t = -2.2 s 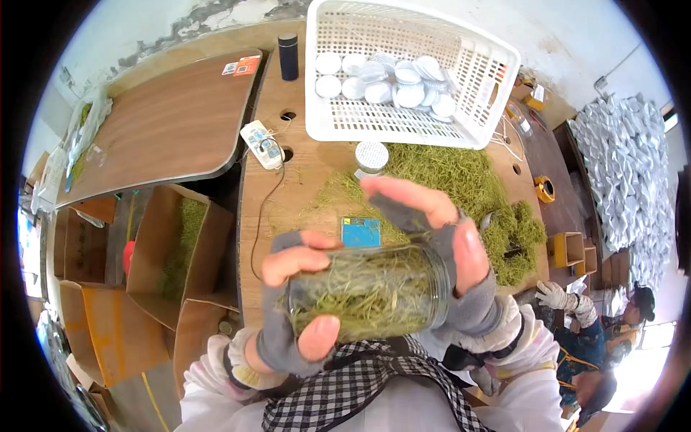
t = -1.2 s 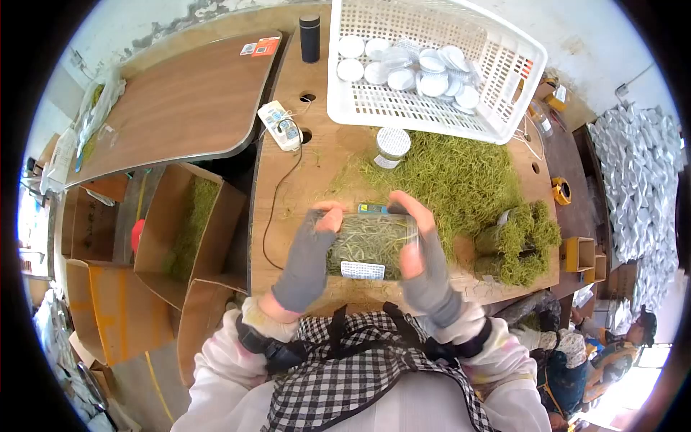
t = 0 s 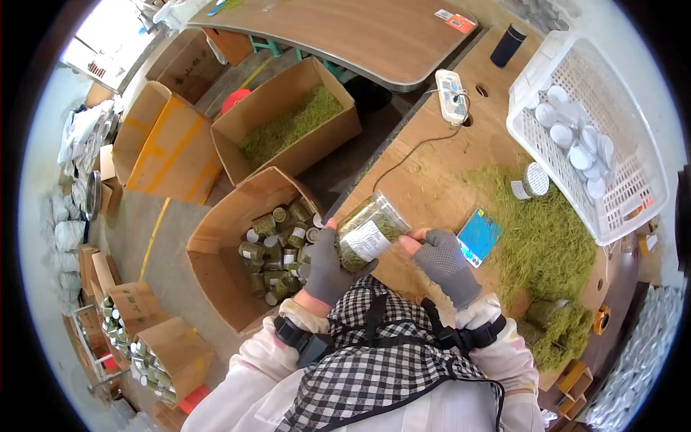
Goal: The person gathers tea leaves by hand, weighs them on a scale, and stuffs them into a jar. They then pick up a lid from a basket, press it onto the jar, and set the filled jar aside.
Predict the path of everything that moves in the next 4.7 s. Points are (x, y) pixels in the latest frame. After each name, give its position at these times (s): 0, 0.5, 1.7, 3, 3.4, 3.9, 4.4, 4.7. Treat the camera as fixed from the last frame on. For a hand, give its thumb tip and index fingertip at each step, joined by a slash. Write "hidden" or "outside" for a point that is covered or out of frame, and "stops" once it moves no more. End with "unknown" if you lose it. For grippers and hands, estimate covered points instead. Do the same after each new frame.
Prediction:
clear jar of tea leaves: (369, 231) (290, 236) hidden hidden hidden hidden hidden hidden
clear jar of tea leaves: (548, 314) (548, 314) (529, 300) (501, 242) stops
left hand: (368, 239)/(349, 215) (271, 238)/(282, 230) (451, 265)/(465, 230) (412, 231)/(408, 209) (412, 224)/(413, 204) (429, 238)/(431, 217) (484, 249)/(498, 208) (506, 251)/(525, 230)
right hand: (403, 240)/(406, 244) (483, 272)/(479, 275) (520, 304)/(544, 305) (491, 253)/(534, 246) (470, 281)/(471, 277) (468, 276)/(471, 261) (511, 287)/(529, 274) (515, 256)/(529, 245)

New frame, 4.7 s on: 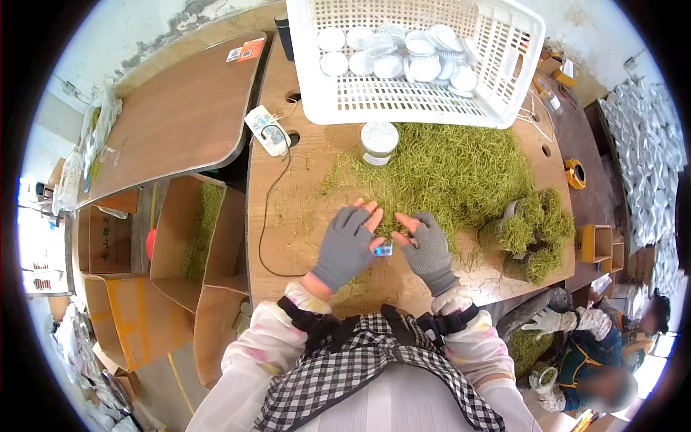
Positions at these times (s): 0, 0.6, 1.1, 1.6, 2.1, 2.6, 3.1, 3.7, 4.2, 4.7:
clear jar of tea leaves: (382, 221) (382, 220) (376, 223) (378, 226) (378, 235) (380, 224) (374, 229) (365, 228) (371, 225) (365, 235)
round white jar lid: hidden hidden hidden (460, 71) (457, 83) (418, 125) (370, 206) (358, 214) (362, 209) (348, 218)
left hand: (380, 238)/(380, 208) (379, 233)/(382, 216) (376, 235)/(368, 210) (379, 230)/(380, 221) (376, 243)/(375, 231) (379, 229)/(377, 223) (375, 228)/(365, 210) (361, 228)/(353, 211) (365, 233)/(366, 208) (353, 246)/(351, 234)
right hand: (395, 233)/(401, 212) (431, 220)/(436, 205) (396, 220)/(392, 206) (426, 163)/(427, 147) (456, 78)/(472, 77) (433, 140)/(426, 124) (376, 226)/(378, 195) (365, 223)/(373, 189) (369, 218)/(379, 187) (355, 232)/(356, 196)

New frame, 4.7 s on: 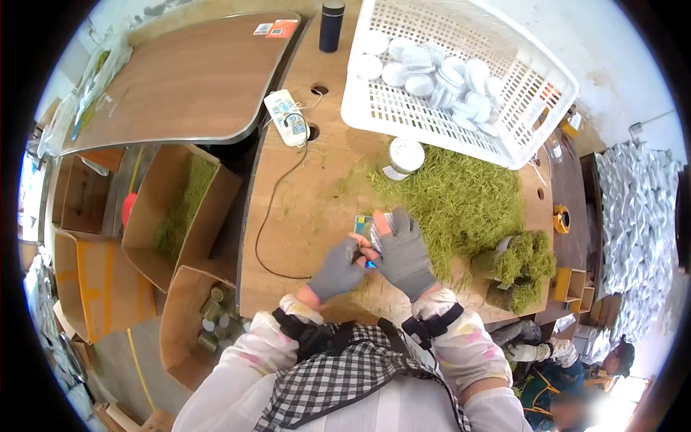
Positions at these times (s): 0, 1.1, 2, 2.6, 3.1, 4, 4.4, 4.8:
clear jar of tea leaves: (374, 246) (372, 256) (248, 337) hidden hidden hidden hidden hidden
clear jar of tea leaves: (498, 266) (498, 266) (498, 265) (474, 262) (381, 235) stops
round white jar lid: (381, 232) (437, 262) hidden hidden hidden hidden hidden hidden
left hand: (366, 257)/(366, 245) (340, 243)/(341, 219) (248, 313)/(230, 293) (288, 300)/(271, 281) (307, 289)/(293, 267) (329, 280)/(316, 239) (380, 264)/(374, 213) (390, 251)/(399, 235)
right hand: (372, 244)/(382, 209) (431, 238)/(422, 204) (494, 273)/(523, 261) (468, 271)/(499, 255) (376, 256)/(411, 211) (426, 268)/(437, 250) (401, 262)/(420, 233) (405, 249)/(412, 237)

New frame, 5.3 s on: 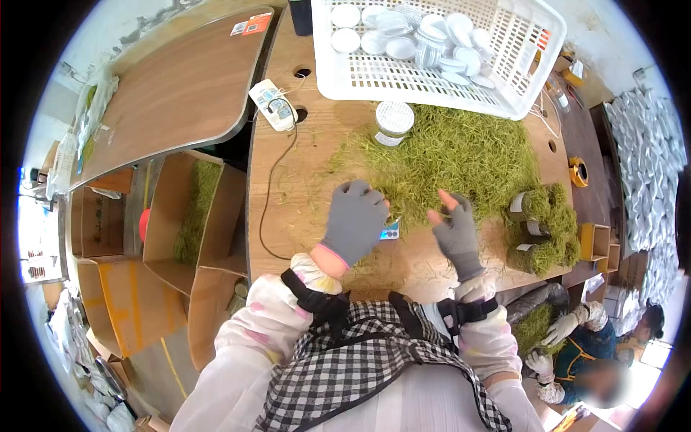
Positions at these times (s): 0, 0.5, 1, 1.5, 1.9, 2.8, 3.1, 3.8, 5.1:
round white jar lid: hidden hidden hidden hidden hidden (452, 49) (470, 80) (399, 175) (426, 223)
left hand: (383, 210)/(385, 203) (388, 212)/(384, 201) (293, 241)/(283, 229) (300, 251)/(286, 235) (352, 237)/(334, 196) (316, 216)/(308, 193) (309, 216)/(301, 191) (382, 170)/(384, 160) (384, 214)/(382, 191)
right hand: (432, 210)/(443, 190) (395, 203)/(394, 189) (411, 252)/(408, 239) (442, 259)/(446, 239) (467, 222)/(472, 218) (432, 59)/(444, 61) (471, 69)/(483, 71) (424, 146)/(426, 123) (410, 224)/(429, 205)

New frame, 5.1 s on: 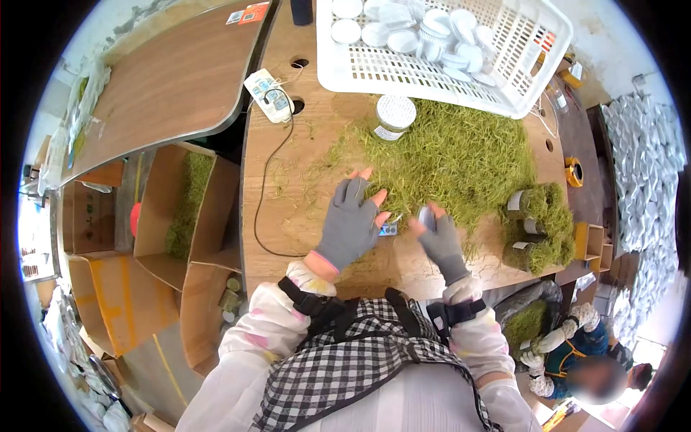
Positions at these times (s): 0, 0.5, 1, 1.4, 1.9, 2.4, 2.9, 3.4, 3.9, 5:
clear jar of tea leaves: (384, 200) (387, 201) (387, 200) (382, 201) (382, 200) (364, 207) (344, 211) (387, 243) (383, 266) hidden
round white jar lid: (426, 220) (421, 251) (421, 251) (415, 251) (434, 210) (369, 199) (373, 203) (451, 233) (414, 263) hidden
left hand: (385, 211)/(384, 187) (385, 210)/(382, 189) (383, 209)/(380, 190) (385, 211)/(381, 191) (373, 226)/(358, 189) (361, 213)/(359, 199) (322, 198)/(331, 188) (357, 237)/(347, 194) (368, 231)/(374, 219) (281, 305)/(260, 284)
right hand: (410, 221)/(429, 202) (397, 218)/(416, 184) (431, 187)/(434, 179) (411, 263)/(415, 228) (427, 202)/(432, 187) (362, 208)/(369, 170) (351, 221)/(357, 173) (464, 222)/(438, 174) (433, 248)/(419, 222) (522, 253)/(551, 254)

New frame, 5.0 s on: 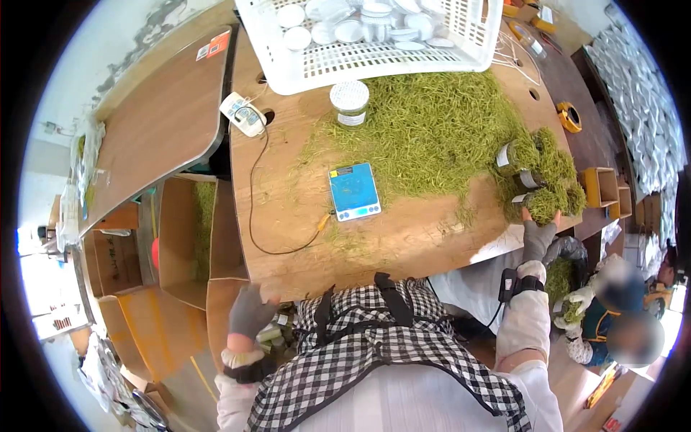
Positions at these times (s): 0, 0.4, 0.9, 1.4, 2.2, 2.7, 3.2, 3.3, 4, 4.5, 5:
clear jar of tea leaves: (536, 205) (451, 195) (348, 175) (347, 177) (342, 175) (339, 175) (345, 176) stops
left hand: (279, 299)/(260, 282) (311, 256)/(294, 235) (282, 261)/(269, 249) (301, 243)/(279, 214) (352, 201)/(345, 170) (351, 204)/(346, 175) (299, 218)/(293, 199) (291, 225)/(283, 207) (325, 220)/(293, 179) (345, 186)/(334, 160) (346, 181)/(332, 167)
right hand: (525, 209)/(558, 205) (438, 214)/(482, 169) (351, 200)/(380, 141) (383, 253)/(385, 241) (354, 150)/(371, 143) (346, 134)/(353, 130) (402, 208)/(401, 192) (381, 228)/(372, 209) (398, 214)/(403, 186) (359, 185)/(357, 163) (388, 109)/(394, 94)

